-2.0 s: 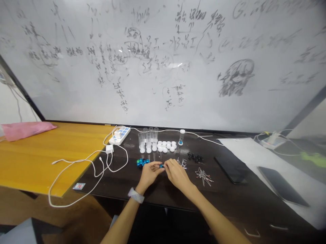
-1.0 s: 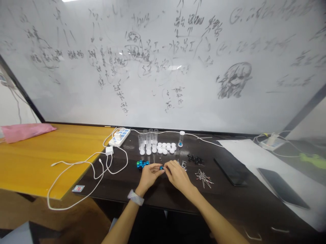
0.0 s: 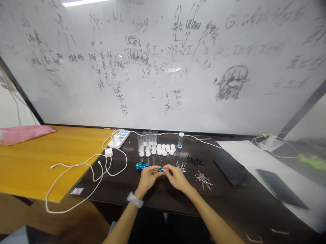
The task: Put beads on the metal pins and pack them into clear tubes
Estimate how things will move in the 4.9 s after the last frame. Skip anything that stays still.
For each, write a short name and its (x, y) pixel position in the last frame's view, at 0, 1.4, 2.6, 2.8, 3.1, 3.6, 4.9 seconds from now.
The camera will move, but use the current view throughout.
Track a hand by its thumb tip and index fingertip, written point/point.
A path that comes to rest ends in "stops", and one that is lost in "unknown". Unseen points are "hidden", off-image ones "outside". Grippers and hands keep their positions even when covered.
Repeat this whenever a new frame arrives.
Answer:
small black bead: hidden hidden (200, 160) (185, 157) (165, 163) (162, 166) (163, 166)
left hand: (164, 173)/(162, 168) (162, 171)/(159, 166) (161, 167)/(158, 167) stops
right hand: (164, 169)/(163, 171) (167, 168)/(167, 178) (199, 159)/(200, 162) (186, 154)/(187, 156) (167, 160)/(166, 162) (164, 167)/(162, 162) (164, 162)/(161, 162)

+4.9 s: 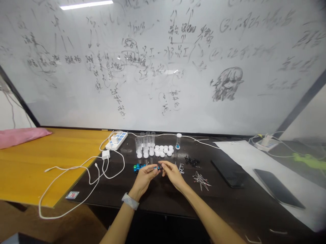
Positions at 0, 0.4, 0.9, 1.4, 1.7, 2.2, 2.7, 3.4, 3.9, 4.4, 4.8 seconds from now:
right hand: (162, 164)/(159, 164) (161, 168)/(162, 165) (161, 169)/(160, 165) (161, 170)/(160, 166) (161, 170)/(160, 167) (162, 168)/(160, 172) (162, 171)/(161, 172) stops

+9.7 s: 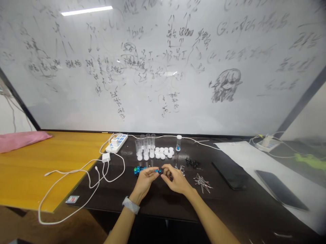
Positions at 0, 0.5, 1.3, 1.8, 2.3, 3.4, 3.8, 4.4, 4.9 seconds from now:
blue bead on a metal pin: (159, 171) (159, 171) (160, 173) (167, 178) (167, 175) (170, 163) (163, 169) (152, 173) (151, 175)
small black bead: (161, 171) (162, 171) (161, 175) (166, 181) (166, 177) (168, 164) (161, 170) hidden hidden
clear plastic tube: hidden hidden (142, 143) (142, 143) (143, 143) (161, 171) (159, 171) stops
left hand: (160, 174)/(158, 168) (160, 174)/(158, 168) (161, 173)/(162, 170) (165, 178)/(168, 173) (144, 149)/(146, 145) (165, 176)/(164, 168) (163, 175)/(161, 165) (160, 174)/(157, 167) (160, 174)/(158, 168)
right hand: (163, 175)/(162, 171) (164, 174)/(162, 173) (164, 171)/(162, 172) (171, 164)/(169, 165) (172, 162)/(169, 161) (180, 157)/(178, 157) (171, 161)/(170, 161) (166, 168)/(164, 165) (167, 167)/(161, 171)

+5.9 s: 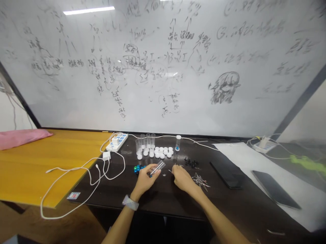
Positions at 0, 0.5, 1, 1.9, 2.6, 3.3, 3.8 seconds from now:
small metal pin: (171, 171) (168, 167) (164, 165) hidden hidden hidden hidden
left hand: (160, 170)/(159, 166) (164, 177)/(163, 169) (162, 174)/(162, 168) (161, 172)/(160, 167) (161, 172)/(162, 166) (161, 170)/(161, 162) (160, 169)/(160, 161)
right hand: (177, 174)/(172, 173) (170, 165)/(168, 167) (167, 160)/(169, 160) (167, 165)/(167, 161) (166, 166)/(163, 164) (166, 163)/(162, 160) (164, 163)/(160, 161)

